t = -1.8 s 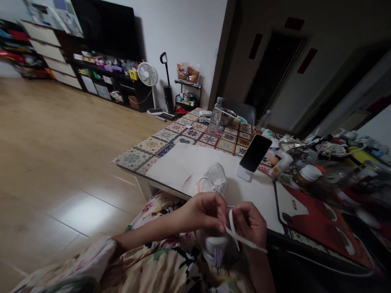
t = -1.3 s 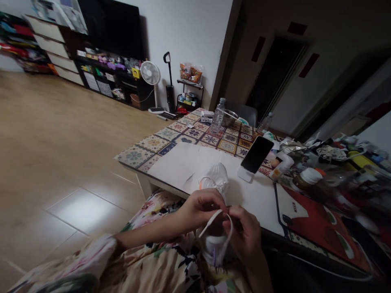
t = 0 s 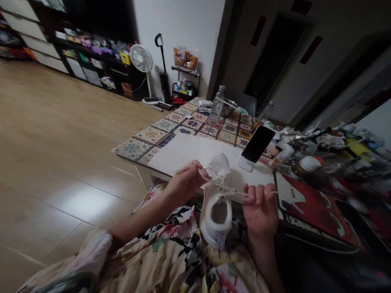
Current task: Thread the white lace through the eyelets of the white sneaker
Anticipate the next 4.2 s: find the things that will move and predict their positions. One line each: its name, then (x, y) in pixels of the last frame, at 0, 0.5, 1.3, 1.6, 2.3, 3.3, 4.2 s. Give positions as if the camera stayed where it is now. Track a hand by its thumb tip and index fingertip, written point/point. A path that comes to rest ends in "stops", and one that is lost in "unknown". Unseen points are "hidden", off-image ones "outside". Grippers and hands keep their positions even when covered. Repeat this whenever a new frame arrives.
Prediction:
white shoelace: (225, 190) (219, 195) (223, 193) (226, 193) (223, 190) (218, 195) (220, 198)
left hand: (200, 163)/(199, 171) (203, 175)/(202, 182) (217, 191)/(213, 196) (228, 199)/(226, 193) (226, 195)/(219, 194) (222, 188)/(218, 190) (219, 206)/(222, 198)
right hand: (268, 191)/(261, 200) (239, 191)/(240, 203) (246, 195)/(240, 200) (228, 192)/(226, 192) (225, 193)/(225, 187) (223, 202)/(220, 205) (278, 262)/(252, 256)

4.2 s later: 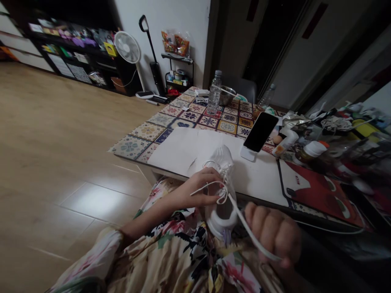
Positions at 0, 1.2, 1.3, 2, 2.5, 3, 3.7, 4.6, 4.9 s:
white shoelace: (224, 193) (222, 192) (224, 192) (228, 201) (229, 196) (229, 193) (223, 190) (227, 185) (227, 187)
left hand: (223, 200)/(226, 192) (204, 185)/(200, 193) (191, 179)/(187, 187) (234, 206)/(226, 205) (231, 204)/(232, 201) (219, 180)/(217, 187) (209, 184)/(208, 190) (226, 189)/(222, 192) (231, 190)/(229, 184)
right hand: (289, 257)/(261, 249) (254, 202)/(247, 209) (281, 196)/(269, 206) (231, 206)/(226, 205) (232, 203)/(227, 203) (253, 202)/(250, 203) (239, 190)/(240, 200) (235, 186)/(232, 189) (229, 190)/(229, 189)

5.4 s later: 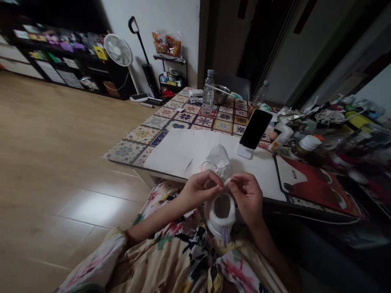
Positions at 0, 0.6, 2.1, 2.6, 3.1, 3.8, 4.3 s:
white shoelace: (225, 183) (224, 187) (226, 199) (221, 202) (220, 189) (227, 212) (233, 205)
left hand: (225, 189)/(219, 190) (223, 187)/(221, 187) (221, 201)/(223, 199) (206, 213)/(203, 214) (149, 228)/(156, 224) (226, 225)/(231, 213) (231, 216)/(226, 220)
right hand: (229, 184)/(229, 179) (222, 189)/(222, 187) (238, 195)/(233, 199) (227, 203)/(224, 204) (262, 214)/(257, 224) (236, 208)/(231, 208) (236, 204)/(234, 212)

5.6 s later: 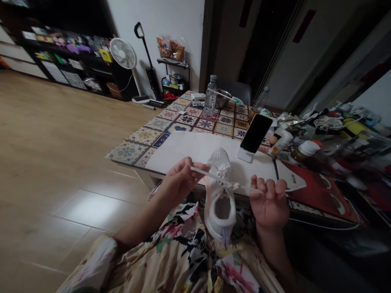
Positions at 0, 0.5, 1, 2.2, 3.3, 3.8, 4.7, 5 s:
white shoelace: (227, 185) (222, 189) (223, 189) (227, 193) (226, 189) (225, 190) (223, 197) (225, 200)
left hand: (193, 170)/(191, 174) (198, 173)/(197, 174) (205, 192)/(201, 196) (230, 199)/(226, 192) (229, 194)/(223, 191) (227, 192)/(223, 191) (226, 201)/(223, 196) (226, 200)/(226, 199)
right hand: (279, 194)/(272, 200) (265, 187)/(262, 199) (240, 199)/(240, 203) (228, 197)/(226, 196) (227, 193)/(226, 195) (228, 197)/(223, 196) (230, 199)/(230, 204) (261, 236)/(243, 232)

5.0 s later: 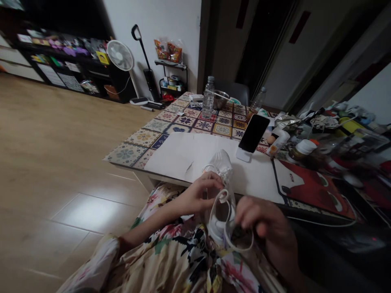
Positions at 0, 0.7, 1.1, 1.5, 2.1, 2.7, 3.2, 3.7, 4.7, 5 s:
white shoelace: (224, 199) (227, 193) (221, 187) (224, 193) (232, 207) (225, 200) (226, 184) (224, 192) stops
left hand: (225, 200)/(225, 199) (227, 196)/(222, 199) (203, 185)/(199, 195) (196, 211)/(190, 226) (231, 216)/(228, 216) (226, 204)/(225, 206) (203, 167)/(200, 174) (208, 179)/(208, 186) (228, 196)/(225, 199) (231, 196)/(226, 191)
right hand: (259, 234)/(242, 231) (230, 194)/(227, 196) (242, 205)/(244, 208) (282, 194)/(272, 198) (238, 205)/(236, 213) (227, 205)/(227, 202) (275, 189)/(269, 195) (237, 190)/(240, 199) (229, 190)/(226, 192) (227, 195)/(226, 195)

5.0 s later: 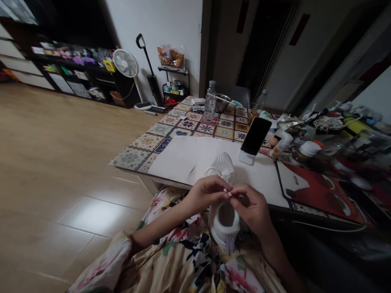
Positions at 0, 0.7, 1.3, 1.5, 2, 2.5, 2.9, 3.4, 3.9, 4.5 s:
white shoelace: (228, 193) (227, 191) (224, 196) (223, 198) (226, 199) (228, 202) (228, 201) (224, 201) (227, 197) (231, 209)
left hand: (233, 198)/(229, 193) (231, 194)/(228, 194) (229, 188)/(224, 193) (225, 180)/(221, 188) (221, 183)/(219, 185) (226, 203)/(226, 200) (223, 205)/(224, 202) (223, 209)/(217, 213) (187, 213)/(186, 223) (234, 215)/(228, 215)
right hand: (230, 198)/(229, 198) (231, 195)/(229, 195) (229, 196)/(224, 196) (228, 207)/(226, 212) (231, 203)/(230, 201) (267, 270)/(254, 265) (233, 201)/(230, 203) (237, 208)/(236, 214) (306, 193)/(297, 203) (238, 211)/(233, 216)

